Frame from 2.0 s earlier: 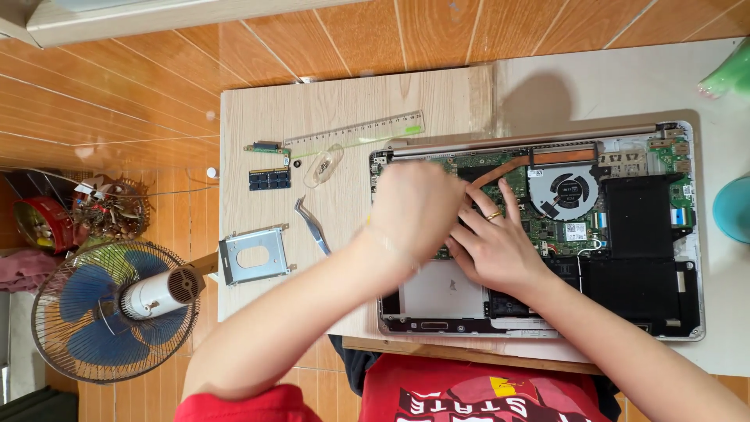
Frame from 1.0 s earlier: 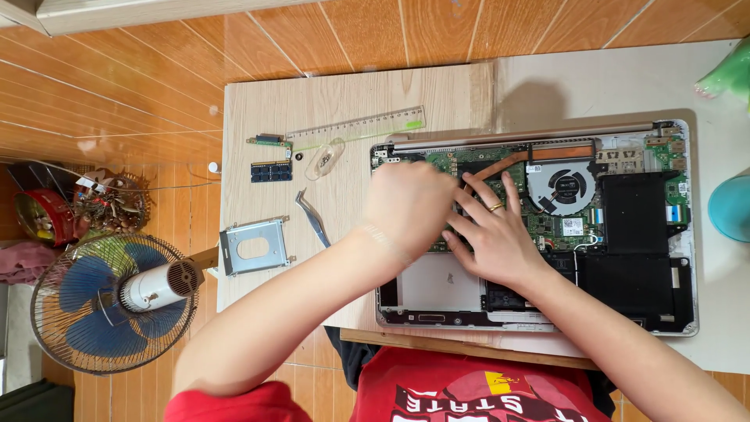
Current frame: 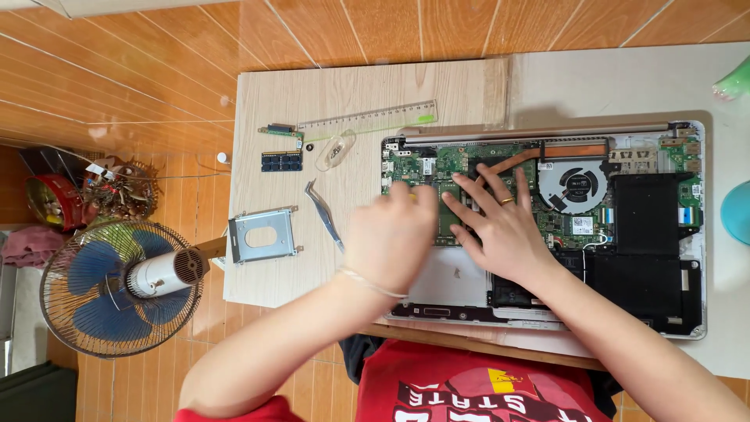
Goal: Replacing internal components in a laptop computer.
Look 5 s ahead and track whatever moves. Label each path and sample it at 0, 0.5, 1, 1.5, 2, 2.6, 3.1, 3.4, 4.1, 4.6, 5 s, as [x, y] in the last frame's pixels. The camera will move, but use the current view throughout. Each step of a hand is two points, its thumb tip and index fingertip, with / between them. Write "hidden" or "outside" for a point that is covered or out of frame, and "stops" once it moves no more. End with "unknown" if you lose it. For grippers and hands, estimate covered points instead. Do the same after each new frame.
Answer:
yellow and black screwdriver: hidden hidden hidden hidden [387, 185] [403, 226] [403, 223] [397, 206] hidden hidden hidden
left hand: [419, 213]/[411, 205] [420, 243]/[416, 246] [462, 228]/[465, 224] [475, 209]/[478, 203] [389, 198]/[380, 190] [405, 233]/[405, 218] [408, 231]/[407, 215] [404, 212]/[397, 189] [407, 191]/[402, 196] [453, 186]/[450, 183] [440, 226]/[432, 214]
right hand: [455, 230]/[446, 198] [450, 233]/[443, 203] [458, 241]/[458, 193] [454, 239]/[451, 205] [453, 244]/[463, 189] [461, 231]/[456, 207] [458, 234]/[455, 206] [464, 228]/[457, 206] [465, 224]/[457, 208] [465, 229]/[455, 209] [464, 240]/[451, 205]

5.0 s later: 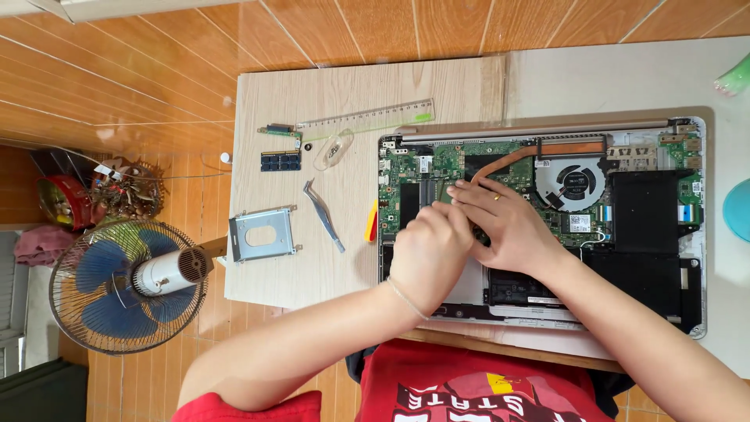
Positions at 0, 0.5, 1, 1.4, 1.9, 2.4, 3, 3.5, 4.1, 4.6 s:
yellow and black screwdriver: hidden hidden hidden hidden hidden hidden [377, 208] [366, 234] [363, 244] [373, 254]
left hand: [440, 225]/[432, 212] [404, 232]/[394, 232] [414, 239]/[414, 241] [470, 273]/[472, 277] [487, 216]/[495, 202] [468, 202]/[477, 192] [379, 218]/[370, 214] [370, 243]/[367, 235] [365, 252]/[361, 242] [376, 265]/[373, 255]
right hand: [465, 239]/[451, 203] [456, 233]/[457, 209] [452, 238]/[457, 207] [464, 240]/[455, 209] [454, 239]/[452, 203] [452, 240]/[451, 205] [451, 232]/[457, 199] [449, 237]/[463, 208] [446, 239]/[448, 182] [452, 238]/[452, 177]

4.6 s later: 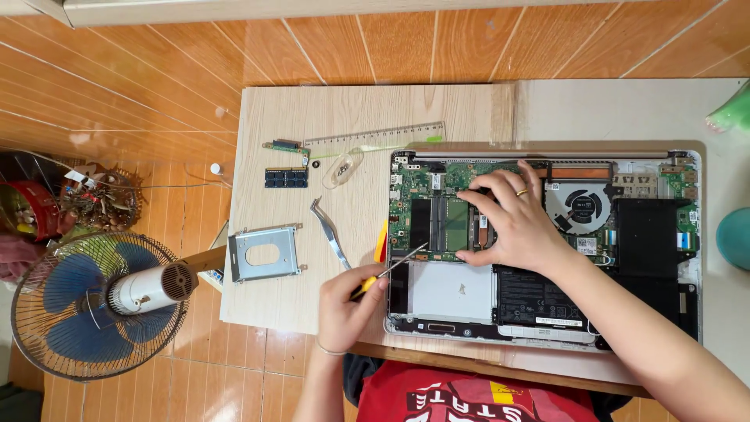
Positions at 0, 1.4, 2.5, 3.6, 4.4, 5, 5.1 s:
yellow and black screwdriver: [384, 272] [342, 198] [351, 194] stops
opened laptop: [544, 250] [543, 224] [541, 220] [549, 245] stops
blue RAM module: [286, 177] [286, 177] [279, 172] [395, 229] [415, 216] stops
left hand: [386, 282]/[382, 272] [347, 237]/[335, 210] [276, 175]/[278, 163] [400, 234]/[397, 220] [420, 221]/[408, 201] [420, 217]/[406, 196] [419, 218]/[405, 196]
right hand: [460, 255]/[462, 196] [643, 273]/[669, 266] [649, 275]/[658, 264] [458, 241]/[452, 219] [436, 243]/[434, 209] stops

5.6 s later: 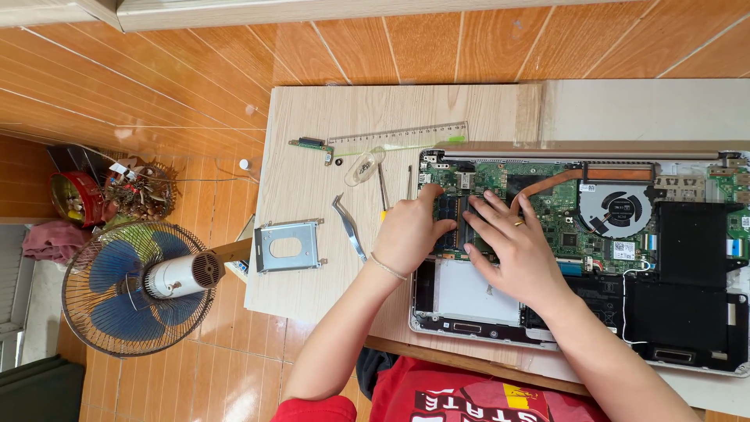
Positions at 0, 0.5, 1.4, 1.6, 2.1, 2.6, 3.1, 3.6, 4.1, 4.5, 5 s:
yellow and black screwdriver: [383, 199] [383, 199] [386, 211] [385, 213] [413, 234] hidden hidden hidden [411, 227] [405, 237] [395, 251]
blue RAM module: [446, 220] [448, 220] [447, 227] [447, 223] [449, 224] [449, 220] [450, 221] [450, 222] [451, 223] [450, 215] [444, 238]
left hand: [454, 225]/[438, 191] [456, 225]/[436, 160] [397, 227]/[382, 211] [385, 228]/[379, 213] [414, 241]/[413, 224] [425, 225]/[415, 225] [487, 229]/[483, 230] [482, 186]/[480, 182] [413, 256]/[399, 254] [429, 250]/[423, 252] [472, 207]/[479, 199]
right hand: [467, 248]/[468, 216] [467, 248]/[462, 226] [454, 248]/[440, 226] [444, 254]/[441, 227] [446, 254]/[443, 226] [446, 255]/[444, 225] [450, 267]/[444, 239] [449, 256]/[447, 232] [455, 243]/[442, 228] stops

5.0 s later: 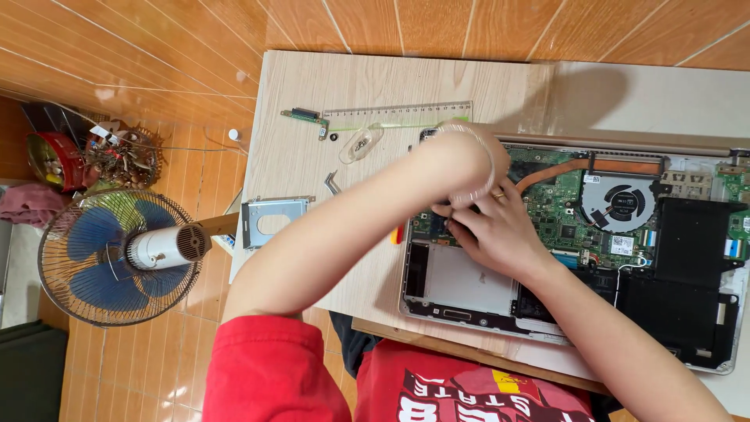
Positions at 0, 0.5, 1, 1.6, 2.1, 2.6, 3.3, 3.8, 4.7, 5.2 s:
yellow and black screwdriver: [387, 233] [372, 251] [364, 261] [357, 245] [397, 232] stops
opened laptop: [578, 241] [578, 241] [578, 241] [578, 241] [584, 242] [594, 237] [577, 219] [587, 230] stops
blue RAM module: [438, 220] [445, 207] [443, 215] [458, 194] stops
small green connector board: [305, 115] [305, 115] [305, 115] [305, 115] [305, 115] [305, 115] [319, 124] [404, 252] [505, 370] [510, 365]
left hand: [469, 190]/[477, 182] [377, 253]/[366, 249] [380, 265]/[377, 253] [369, 261]/[362, 239] [448, 287]/[433, 249] [465, 285]/[433, 240] [312, 131]/[321, 122] [395, 235]/[401, 224] [476, 318]/[498, 333] [502, 349]/[513, 338]
right hand: [452, 227]/[440, 210] [452, 230]/[432, 210] [444, 242]/[439, 218] [498, 272]/[505, 207] [740, 350]/outside [721, 340]/outside [697, 330]/[725, 318] [637, 346]/[665, 328] [541, 369]/[540, 358] [539, 348]/[535, 340]

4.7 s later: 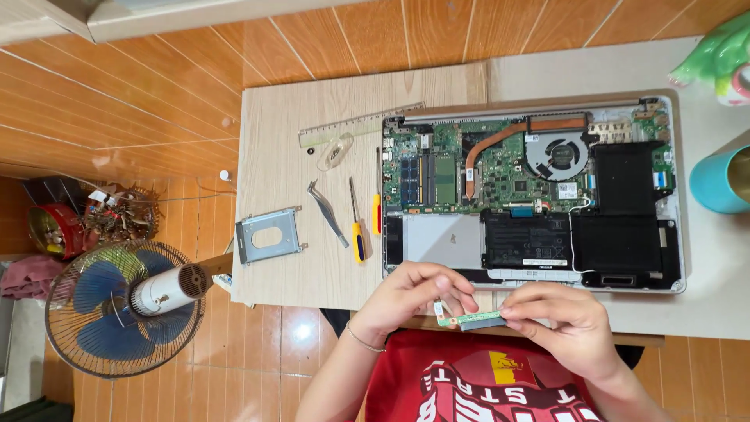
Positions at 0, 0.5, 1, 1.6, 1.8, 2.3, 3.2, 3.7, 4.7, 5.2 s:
small green connector board: [475, 319] [482, 315] [477, 230] [478, 233] [481, 233] [482, 233] [497, 253] [488, 244] [485, 237] [488, 234]
left hand: [445, 282]/[467, 291] [475, 309]/[485, 299] [469, 233]/[465, 230] [475, 237]/[471, 233] [476, 237]/[471, 232] [477, 238]/[472, 231] [471, 259]/[478, 253] [466, 253]/[461, 231] [476, 239]/[472, 225] [479, 237]/[475, 222]
right hand: [513, 321]/[509, 309] [508, 303]/[501, 294] [502, 258]/[501, 247] [497, 252]/[498, 243] [497, 251]/[498, 243] [497, 252]/[497, 242] [495, 267]/[504, 237] [504, 269]/[502, 258] [507, 247]/[506, 233] [506, 246]/[505, 231]

